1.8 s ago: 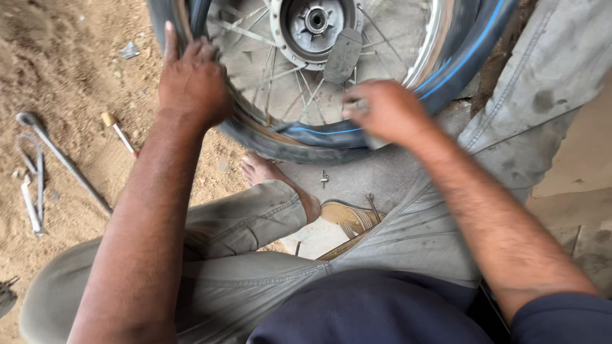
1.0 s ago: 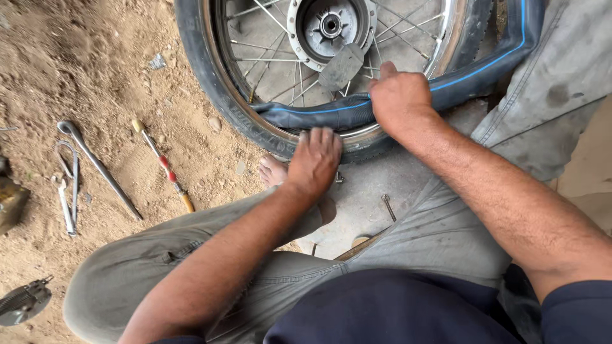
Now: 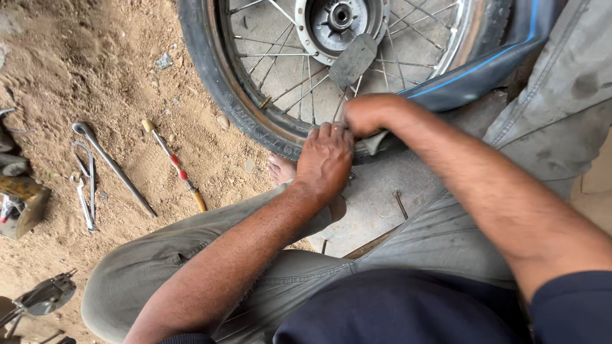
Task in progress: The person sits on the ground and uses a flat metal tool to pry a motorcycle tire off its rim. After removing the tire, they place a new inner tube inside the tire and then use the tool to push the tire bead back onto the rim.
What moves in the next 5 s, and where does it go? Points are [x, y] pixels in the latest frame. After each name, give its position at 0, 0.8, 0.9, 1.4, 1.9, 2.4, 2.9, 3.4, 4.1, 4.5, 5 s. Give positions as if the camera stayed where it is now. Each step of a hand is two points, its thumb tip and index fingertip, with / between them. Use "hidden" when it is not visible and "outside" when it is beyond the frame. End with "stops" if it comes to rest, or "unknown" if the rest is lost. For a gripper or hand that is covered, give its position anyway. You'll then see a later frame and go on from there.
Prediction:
black inner tube with blue stripe: [445, 88] [442, 44] stops
flat grey rubber patch: [371, 143] [401, 139] [386, 145] [347, 149] [342, 151] [318, 124] [302, 114] [283, 126] [278, 127] hidden hidden
left hand: [340, 153]/[341, 139] [241, 81]/[196, 52] [247, 85]/[181, 59] [260, 98]/[190, 81] [258, 106]/[190, 89] [259, 114]/[197, 99] [259, 116]/[199, 99] [258, 116]/[196, 99] [259, 118]/[194, 98] [259, 118]/[192, 97] [257, 113]/[191, 91]
right hand: [356, 133]/[355, 132] [381, 119]/[376, 116] [364, 119]/[362, 115] [324, 126]/[324, 122] [323, 130]/[327, 126] [308, 107]/[307, 103] [309, 106]/[302, 99] [293, 130]/[295, 121] [284, 164]/[288, 130] [287, 169]/[291, 136] [296, 160]/[296, 121]

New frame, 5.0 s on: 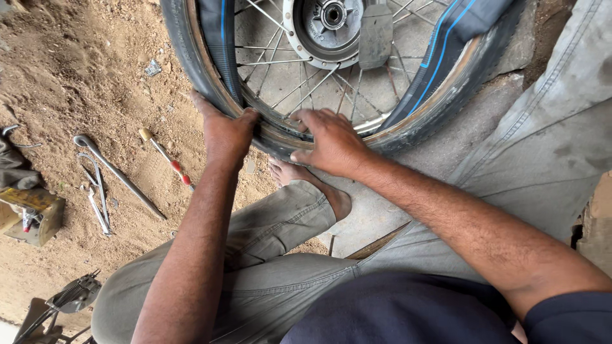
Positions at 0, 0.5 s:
left hand: [253, 113]/[185, 93] [206, 59]/[137, 33]
right hand: [295, 160]/[293, 119] [282, 149]/[279, 117]

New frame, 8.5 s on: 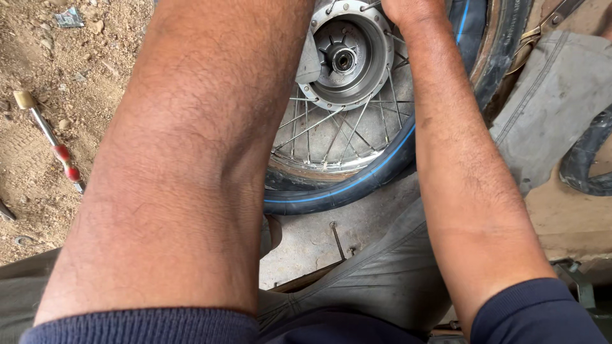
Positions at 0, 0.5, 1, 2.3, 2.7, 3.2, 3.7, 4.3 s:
spoked motorcycle wheel with tire: [343, 61] [343, 61] [343, 61] [343, 61] [343, 61] [343, 61] [343, 61] [350, 43]
black inner tube with blue stripe: hidden hidden hidden [350, 216] [293, 226] [324, 138] [288, 165] [284, 167]
flat grey rounded rubber patch: [308, 59] [308, 59] [308, 59] [134, 145] [149, 151] stops

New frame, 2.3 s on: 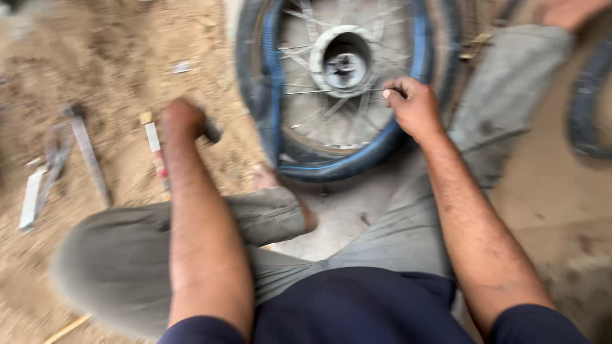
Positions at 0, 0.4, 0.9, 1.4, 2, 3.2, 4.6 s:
black inner tube with blue stripe: [349, 166] [308, 179] [309, 92] [297, 125] [299, 138] [296, 134] [306, 122]
left hand: [207, 107]/[193, 105] [245, 96]/[214, 103] [203, 79]/[228, 104] [194, 52]/[186, 54] [371, 163]/[372, 150] [376, 154]/[374, 146] [397, 163]/[394, 151]
right hand: [382, 93]/[382, 89] [327, 173]/[328, 157] [308, 103]/[315, 101] [296, 99]/[290, 84] [392, 98]/[385, 89] [417, 98]/[430, 89] [414, 114]/[412, 112]

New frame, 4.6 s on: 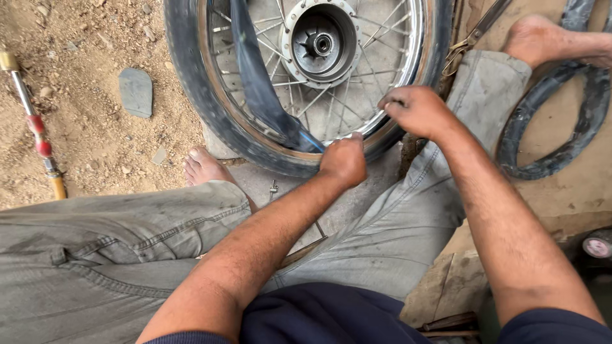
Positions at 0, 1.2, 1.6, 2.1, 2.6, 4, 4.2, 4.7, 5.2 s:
spoked motorcycle wheel with tire: [320, 45] [324, 45] [322, 49] [326, 44] [324, 42] [305, 45] [306, 42] [312, 45] [321, 36]
black inner tube with blue stripe: [260, 94] [302, 66] [265, 69] [308, 91] [291, 55] [291, 55] [291, 55] [291, 55] [276, 92]
left hand: [359, 157]/[357, 143] [278, 153]/[278, 144] [278, 167]/[281, 153] [292, 158]/[291, 148] [291, 156]/[292, 149] [300, 168]/[312, 137] [299, 165]/[303, 132] [325, 166]/[323, 144] [212, 55]/[134, 31]
right hand: [387, 108]/[383, 105] [291, 85]/[298, 85] [231, 84]/[245, 52] [251, 57]/[241, 50] [317, 94]/[309, 116] [341, 129]/[352, 121] [335, 129]/[348, 122] [342, 115]/[347, 113] [244, 85]/[236, 72]

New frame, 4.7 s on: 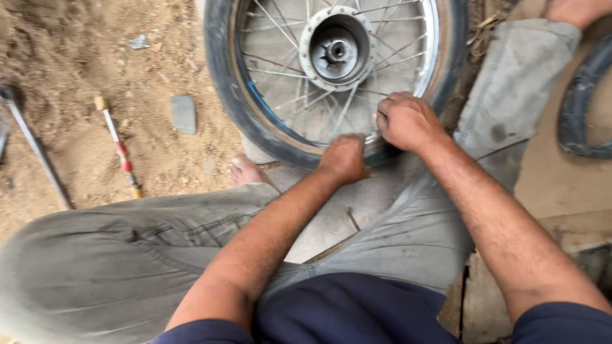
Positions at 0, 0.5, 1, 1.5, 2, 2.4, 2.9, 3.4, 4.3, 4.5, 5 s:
spoked motorcycle wheel with tire: [338, 52] [337, 43] [327, 42] [339, 39] [344, 50] [341, 50] [334, 44] [347, 49] [347, 49] [338, 52] [342, 56]
black inner tube with blue stripe: [260, 103] [277, 112] [273, 114] [247, 59] stops
flat grey rounded rubber patch: [184, 114] [184, 114] [184, 114] [184, 114] [184, 114] [184, 114] [184, 114] [188, 108] [319, 122] [327, 137] [310, 165]
left hand: [364, 168]/[360, 145] [250, 79]/[191, 73] [238, 75]/[182, 50] [230, 66]/[185, 28] [233, 61]/[192, 16] [239, 56]/[194, 17] [214, 20]/outside [197, 108]/[162, 102] [278, 111]/[277, 107] [262, 127]/[267, 129] [263, 127]/[259, 124]
right hand: [374, 116]/[382, 112] [280, 100]/[273, 89] [257, 92]/[250, 91] [264, 82]/[256, 71] [261, 71]/[266, 68] [260, 59]/[263, 58] [306, 114]/[302, 110] [320, 121]/[319, 116] [318, 124]/[314, 117] [320, 128]/[313, 124] [301, 160]/[302, 154]

